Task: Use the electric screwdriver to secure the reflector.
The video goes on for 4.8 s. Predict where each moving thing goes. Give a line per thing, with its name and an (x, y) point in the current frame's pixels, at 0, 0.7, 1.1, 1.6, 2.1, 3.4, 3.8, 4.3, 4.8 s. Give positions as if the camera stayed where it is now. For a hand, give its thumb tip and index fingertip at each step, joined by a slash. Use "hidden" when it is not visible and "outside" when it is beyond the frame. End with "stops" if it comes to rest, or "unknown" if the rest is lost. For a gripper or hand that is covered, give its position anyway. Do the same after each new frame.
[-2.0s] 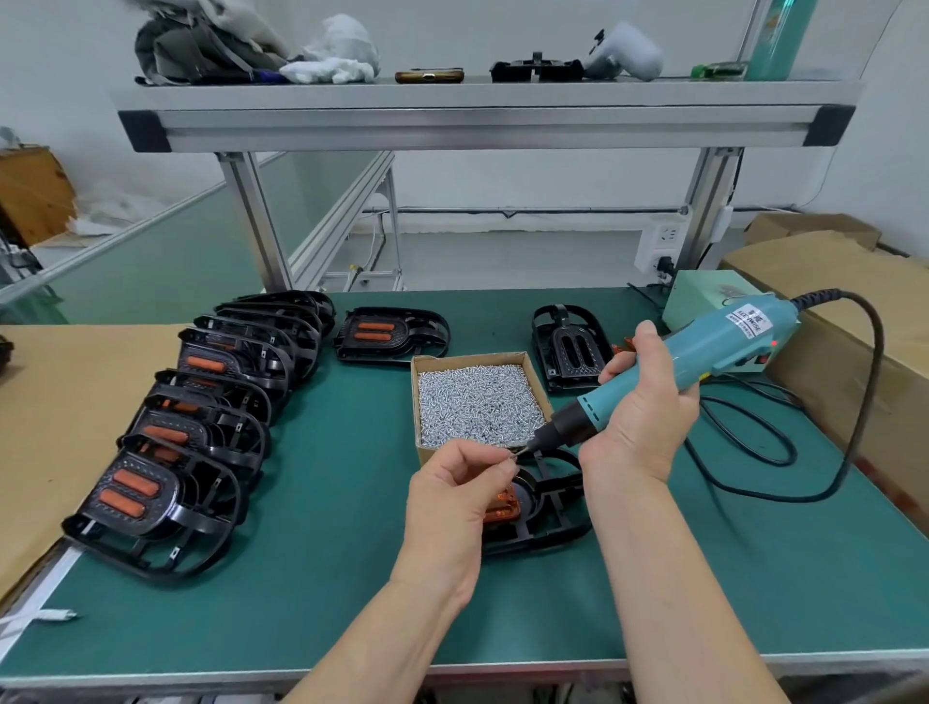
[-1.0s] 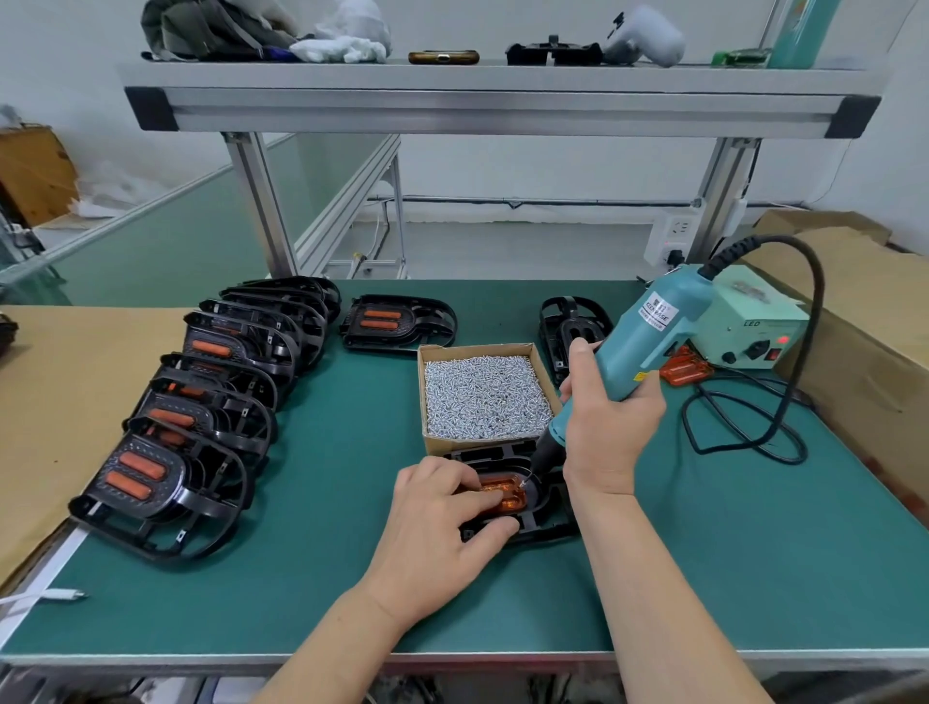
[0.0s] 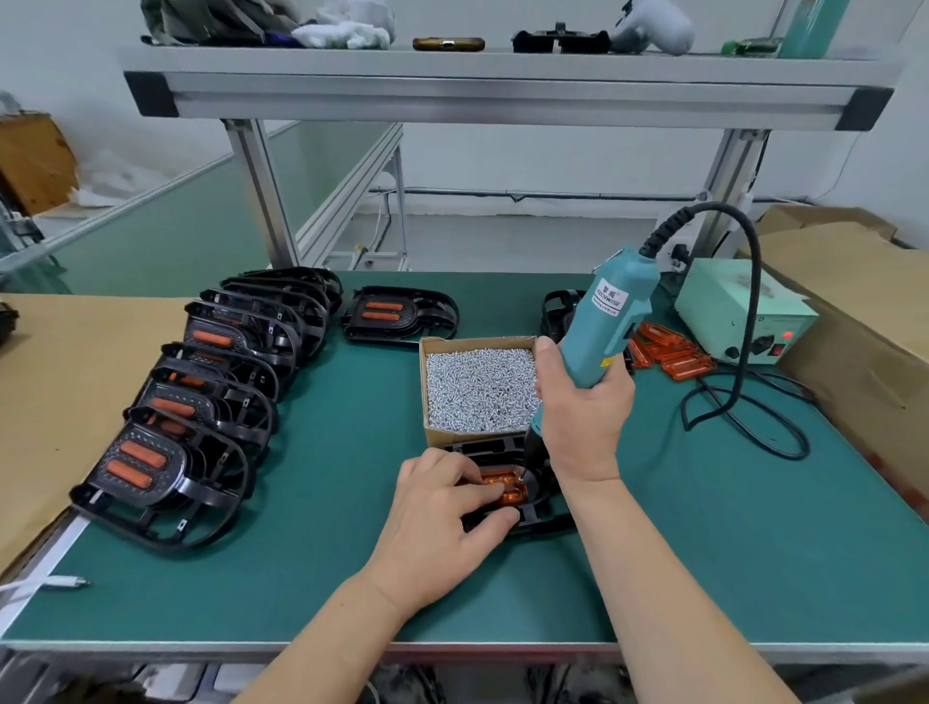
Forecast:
teal electric screwdriver: (591, 345) (615, 353) (681, 343) (672, 372) (694, 366) (663, 373) (621, 358) (555, 360) (540, 359)
small silver screw: hidden hidden hidden hidden (498, 446) (493, 467) (482, 476) hidden hidden
left hand: (516, 507)/(509, 491) (513, 507)/(507, 492) (465, 397)/(472, 393) (453, 394)/(462, 409) (498, 466)/(495, 441) (484, 477)/(494, 442) (482, 525)/(455, 448) stops
right hand: (543, 339)/(557, 362) (556, 338)/(564, 353) (637, 307)/(648, 326) (648, 331)/(650, 353) (684, 315)/(666, 337) (641, 327)/(635, 347) (592, 318)/(593, 343) (524, 333)/(528, 359) (501, 333)/(511, 362)

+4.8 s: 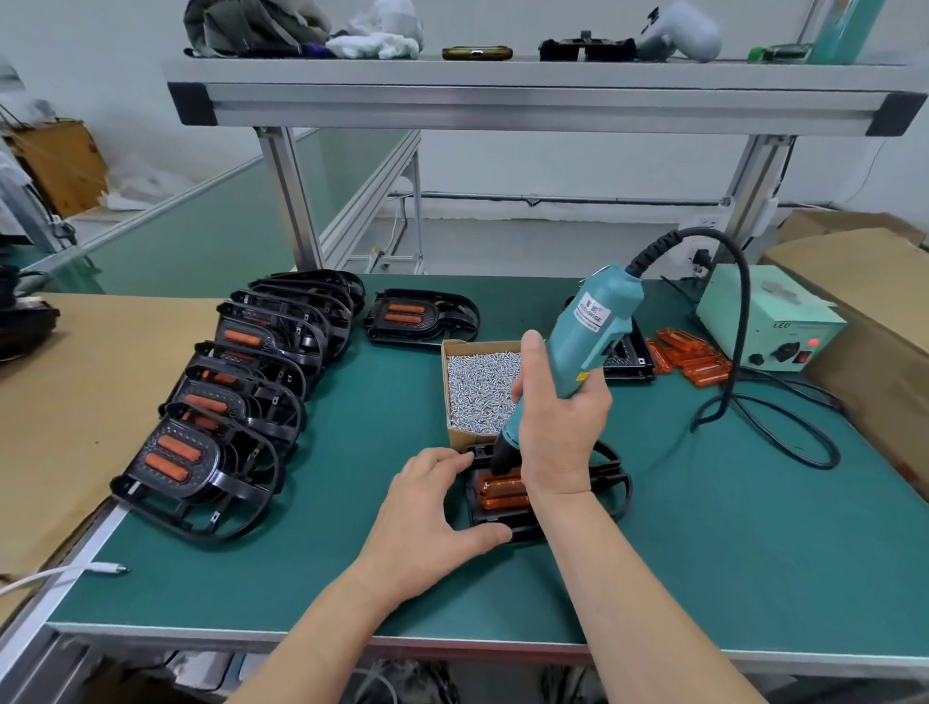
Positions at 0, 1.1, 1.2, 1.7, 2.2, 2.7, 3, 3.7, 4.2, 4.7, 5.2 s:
teal electric screwdriver: (569, 359) (639, 325) (668, 329) (722, 401) (711, 422) (703, 424) stops
black bracket with orange reflector: (537, 492) (540, 493) (541, 491) (545, 490) (544, 490) (546, 490) (547, 489) (545, 485) (545, 460) (539, 430) (515, 423)
left hand: (511, 527)/(474, 448) (510, 530)/(476, 453) (509, 529)/(477, 451) (508, 528)/(476, 449) (507, 527)/(476, 448) (506, 529)/(475, 450) (513, 548)/(500, 474) (504, 524)/(500, 492) (490, 490)/(488, 445) (458, 460)/(466, 417) (431, 447)/(442, 439)
right hand: (530, 332)/(538, 361) (589, 297)/(591, 325) (623, 296)/(627, 322) (750, 371)/(719, 377) (693, 405)/(700, 408) (689, 422)/(679, 443) (677, 429)/(670, 446) (621, 481)/(608, 441) (622, 468)/(606, 429) (625, 442)/(612, 426) (614, 439)/(599, 436)

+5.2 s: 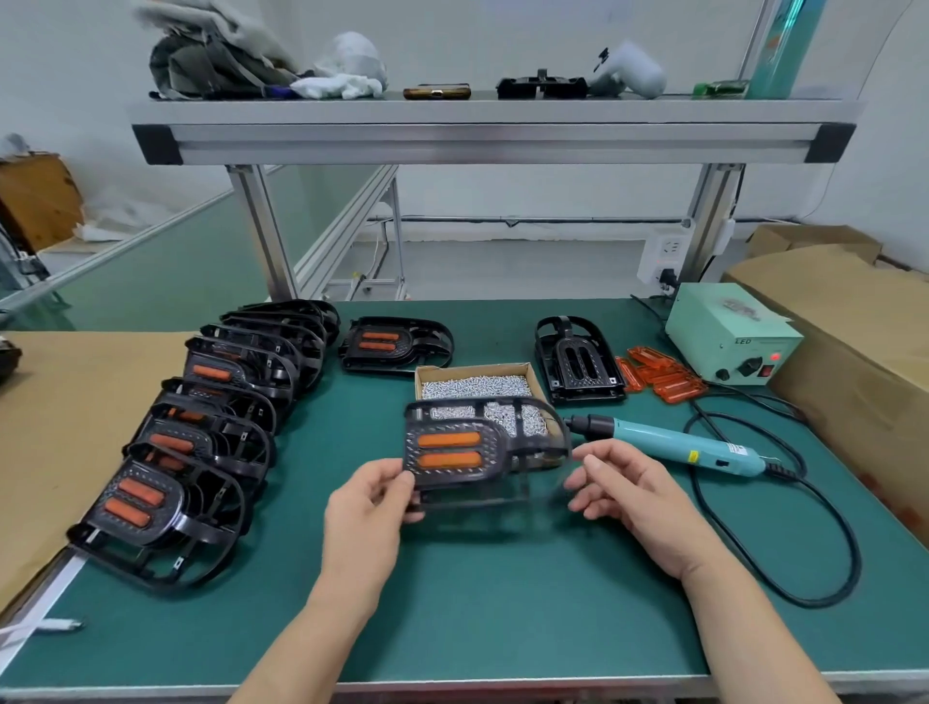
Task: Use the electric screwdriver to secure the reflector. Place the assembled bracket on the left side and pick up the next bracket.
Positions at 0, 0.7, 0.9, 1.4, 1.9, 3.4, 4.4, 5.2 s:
black bracket with orange reflector: (485, 450) (375, 331) (387, 335) (391, 344) stops
black plastic bracket: (578, 359) (578, 359) (578, 359) (578, 359) (578, 359) (578, 360) (588, 361) (524, 386)
left hand: (404, 476)/(415, 468) (313, 341)/(314, 338) (327, 360)/(334, 357) (373, 383)/(377, 357) (410, 452)/(417, 430) (424, 452)/(435, 464) (434, 449)/(447, 436) (460, 454)/(415, 395)
right hand: (585, 460)/(572, 458) (573, 476)/(566, 475) (572, 474)/(566, 473) (571, 472)/(565, 472) (570, 474)/(565, 475) (627, 392)/(604, 367) (623, 361)/(606, 349) (512, 377)/(471, 365)

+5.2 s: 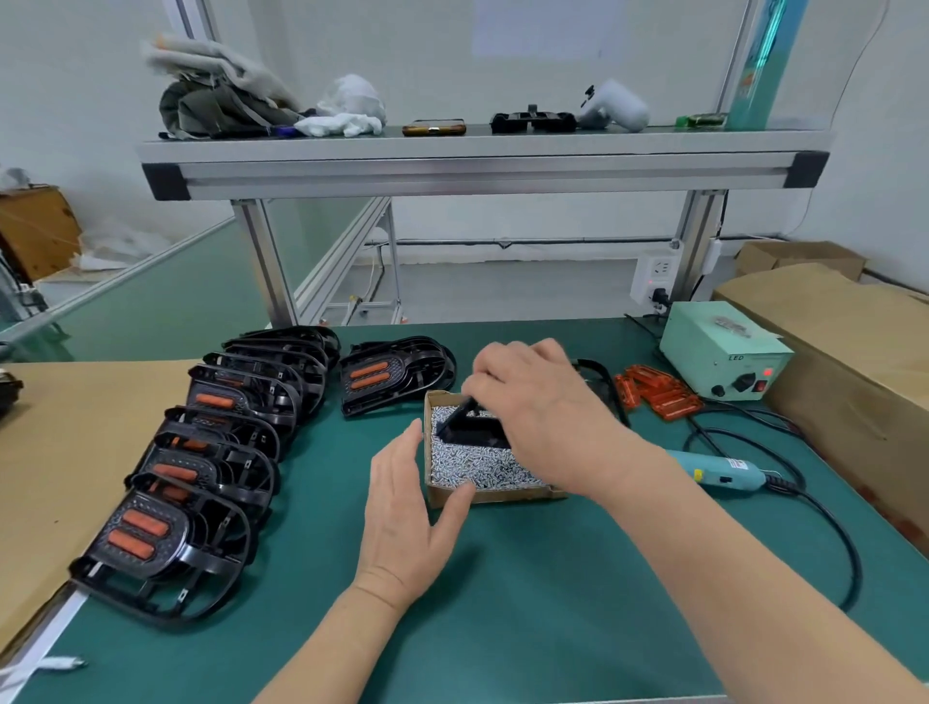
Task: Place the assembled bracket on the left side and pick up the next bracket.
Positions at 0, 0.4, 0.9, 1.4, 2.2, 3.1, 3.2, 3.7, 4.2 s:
black plastic bracket: (525, 409) (481, 441) (466, 443) (480, 490) (499, 558) (507, 560) stops
orange reflector: hidden hidden hidden hidden (627, 393) (627, 388) (626, 386) (640, 382) (574, 387)
left hand: (464, 478)/(417, 420) (412, 463)/(418, 467) (389, 459)/(402, 488) (396, 456)/(382, 496) (416, 493)/(415, 507) (412, 489)/(420, 500) (413, 488)/(421, 499) (412, 486)/(420, 498) (422, 475)/(420, 495)
right hand: (513, 401)/(473, 390) (441, 442)/(392, 416) (537, 444)/(541, 409) (558, 468)/(545, 446) (574, 524)/(587, 532) (654, 398)/(622, 390) (650, 396)/(626, 394) (668, 398)/(637, 382) (598, 406)/(582, 390)

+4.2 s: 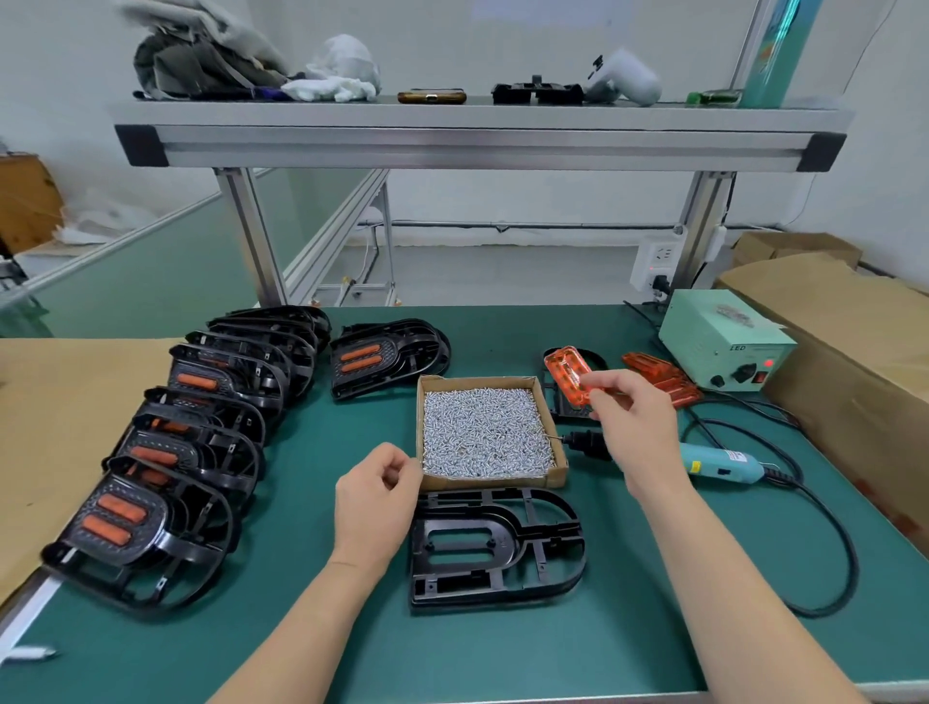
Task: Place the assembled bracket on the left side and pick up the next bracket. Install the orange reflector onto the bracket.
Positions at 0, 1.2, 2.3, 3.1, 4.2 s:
orange reflector: (572, 375) (519, 493) (502, 501) (528, 524) (471, 506)
left hand: (412, 463)/(410, 483) (510, 537)/(481, 475) (488, 527)/(480, 487) (485, 514)/(471, 467) (429, 497)/(450, 468)
right hand: (594, 395)/(579, 378) (534, 477)/(535, 456) (533, 487)/(526, 465) (516, 484)/(500, 462) (508, 517)/(504, 493)

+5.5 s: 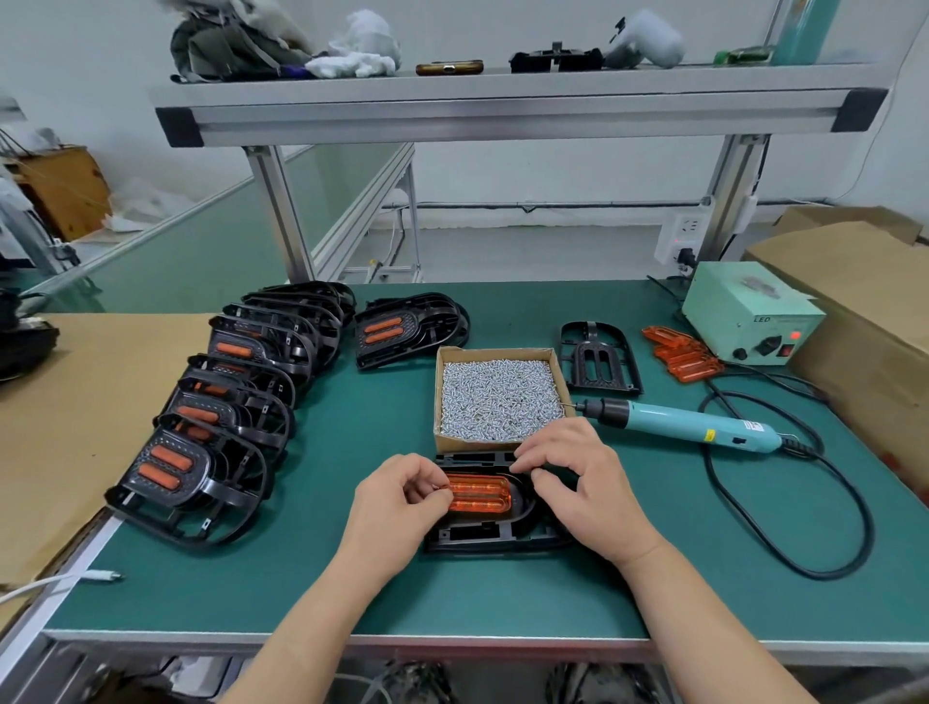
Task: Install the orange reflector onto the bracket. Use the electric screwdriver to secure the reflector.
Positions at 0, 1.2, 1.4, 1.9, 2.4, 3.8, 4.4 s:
teal electric screwdriver: (685, 425) (685, 425) (685, 425) (685, 425) (685, 425) (697, 413) (690, 395)
orange reflector: (476, 495) (477, 498) (476, 498) (475, 501) (487, 495) (503, 494) (503, 494)
left hand: (444, 495)/(446, 491) (443, 503)/(445, 499) (444, 501)/(443, 501) (443, 496)/(445, 493) (509, 544)/(505, 502) (605, 409)/(610, 386) (509, 419)/(514, 404)
right hand: (536, 468)/(516, 471) (514, 471)/(501, 488) (514, 472)/(500, 490) (512, 472)/(498, 488) (664, 436)/(672, 424) (683, 398)/(670, 396) (666, 365)/(673, 368)

